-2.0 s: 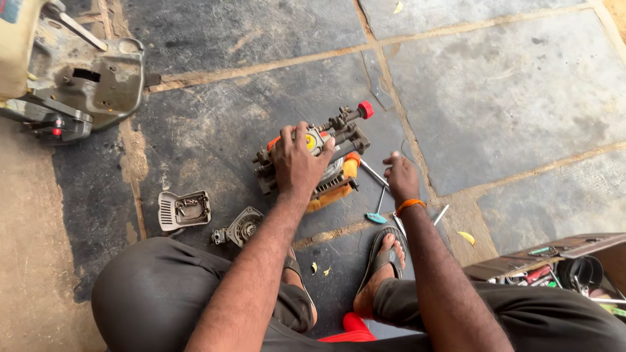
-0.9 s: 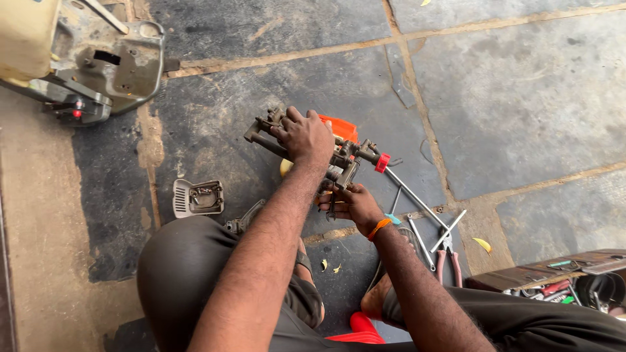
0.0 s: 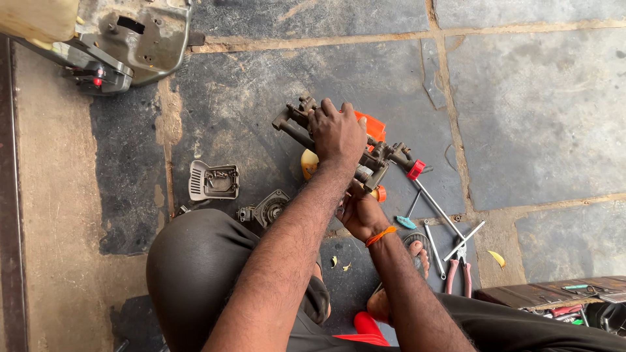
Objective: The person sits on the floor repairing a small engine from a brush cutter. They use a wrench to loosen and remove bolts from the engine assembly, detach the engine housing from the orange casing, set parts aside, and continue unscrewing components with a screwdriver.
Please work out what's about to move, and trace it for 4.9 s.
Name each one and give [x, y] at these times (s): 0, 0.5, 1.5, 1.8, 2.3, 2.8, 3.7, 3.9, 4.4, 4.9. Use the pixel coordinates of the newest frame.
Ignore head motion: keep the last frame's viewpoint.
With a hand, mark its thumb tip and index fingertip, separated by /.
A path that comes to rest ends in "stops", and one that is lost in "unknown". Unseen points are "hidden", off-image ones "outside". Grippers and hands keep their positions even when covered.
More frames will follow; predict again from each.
small engine with orange casing and pump assembly: [344, 149] [341, 164] [297, 166] [288, 162] [280, 161] [269, 166] [290, 171] [289, 171] [301, 167] [301, 161]
dark open-ended wrench: [343, 205] [349, 222] hidden hidden hidden hidden hidden hidden hidden hidden
left hand: [361, 119]/[339, 108] [348, 131]/[333, 126] [373, 182]/[333, 149] [324, 184]/[320, 158] [318, 171]/[315, 162] [305, 177]/[306, 167] [331, 177]/[330, 171] [332, 175]/[331, 170] [347, 176]/[341, 165] [340, 183]/[344, 156]
right hand: [353, 177]/[337, 179] [350, 192]/[339, 196] [316, 196]/[311, 204] [300, 167]/[294, 174] [282, 197]/[281, 202] [287, 211]/[288, 213] [303, 218]/[299, 210] [319, 210]/[311, 205] [304, 229]/[308, 217] [302, 203]/[302, 195]

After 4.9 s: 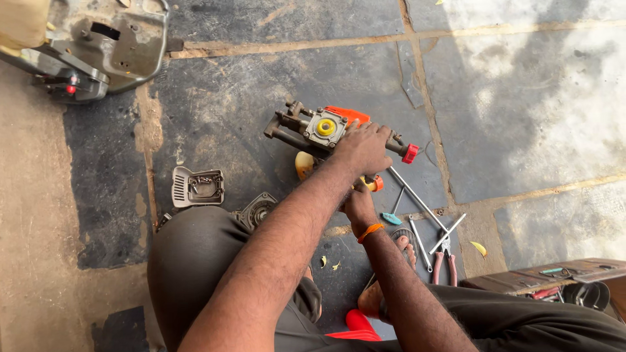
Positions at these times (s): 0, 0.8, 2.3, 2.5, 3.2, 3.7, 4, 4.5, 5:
dark open-ended wrench: hidden hidden hidden hidden hidden [338, 203] [362, 193] [342, 207] hidden
left hand: [382, 159]/[383, 135] [388, 152]/[380, 131] [392, 152]/[384, 140] [394, 118]/[378, 101] [340, 114]/[306, 107] [348, 121]/[323, 120] [346, 123]/[328, 118] [345, 119]/[324, 115] [346, 119]/[324, 114]
right hand: [341, 183]/[337, 176] [340, 179]/[335, 176] [340, 183]/[332, 183] [336, 187]/[328, 187] [332, 181]/[324, 183] [343, 180]/[328, 177] [357, 179]/[353, 186] [346, 190]/[341, 192] [331, 182]/[328, 177]

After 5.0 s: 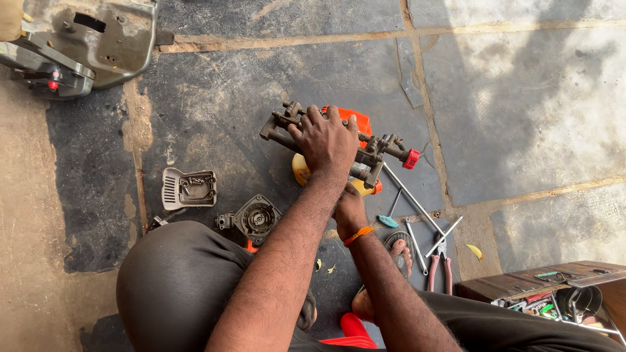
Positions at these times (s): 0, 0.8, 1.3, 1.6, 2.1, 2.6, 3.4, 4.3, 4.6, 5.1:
left hand: [349, 119]/[326, 113] [349, 115]/[326, 110] [352, 118]/[331, 108] [352, 117]/[330, 107] [354, 116]/[335, 108] [359, 122]/[338, 108] [356, 119]/[335, 107] [361, 120]/[339, 106] stops
right hand: [332, 183]/[329, 178] [335, 175]/[332, 173] [355, 172]/[356, 183] [356, 177]/[351, 184] [341, 182]/[333, 179] [353, 175]/[343, 182] [342, 179]/[338, 171] [354, 187]/[346, 191] [343, 180]/[338, 179] [359, 178]/[352, 184]

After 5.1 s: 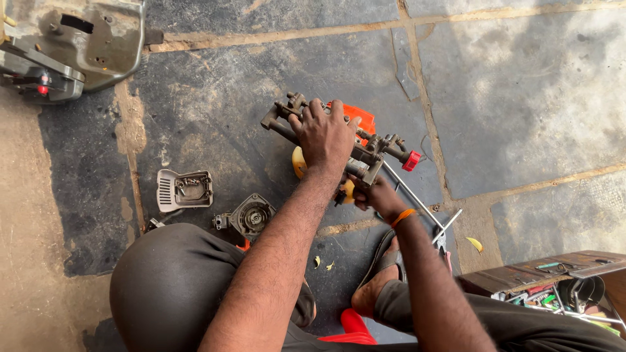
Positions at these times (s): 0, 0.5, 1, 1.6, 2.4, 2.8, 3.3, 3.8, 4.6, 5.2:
dark open-ended wrench: [339, 203] [337, 204] hidden hidden hidden hidden [362, 191] [337, 200] hidden hidden
right hand: [354, 176]/[347, 183] [342, 183]/[336, 184] [339, 177]/[333, 174] [352, 171]/[349, 181] [333, 177]/[326, 175] [341, 178]/[323, 173] [366, 184]/[355, 188] [340, 198]/[334, 193] [338, 184]/[332, 180] [368, 178]/[353, 183]

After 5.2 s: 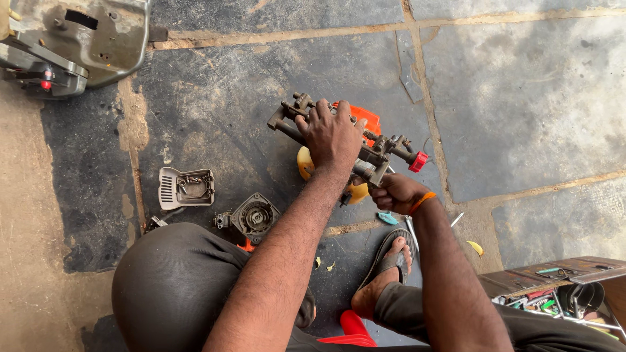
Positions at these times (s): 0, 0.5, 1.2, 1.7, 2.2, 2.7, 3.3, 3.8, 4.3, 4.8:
right hand: [373, 179]/[358, 183] [349, 188]/[340, 186] [353, 180]/[340, 183] [375, 174]/[365, 178] [347, 187]/[340, 184] [339, 187]/[335, 182] [349, 187]/[338, 181] [351, 185]/[343, 178] [348, 183]/[342, 178] [354, 179]/[339, 182]

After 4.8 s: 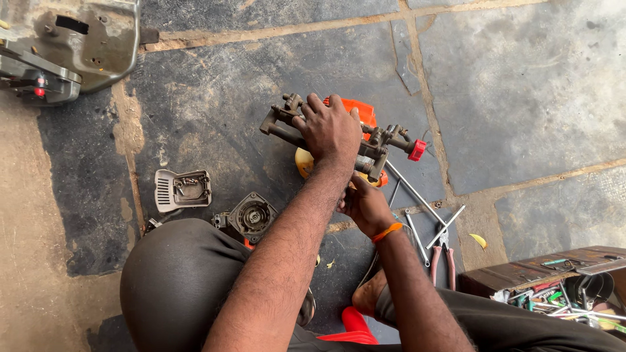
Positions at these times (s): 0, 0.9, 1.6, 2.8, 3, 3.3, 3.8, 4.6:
dark open-ended wrench: hidden [355, 202] [346, 199] hidden hidden [356, 190] [377, 183] hidden
right hand: [352, 174]/[337, 177] [357, 187]/[349, 190] [356, 177]/[342, 176] [348, 181]/[342, 177] [354, 177]/[344, 176] [358, 176]/[354, 185] [375, 171]/[376, 178] [337, 186]/[334, 178]

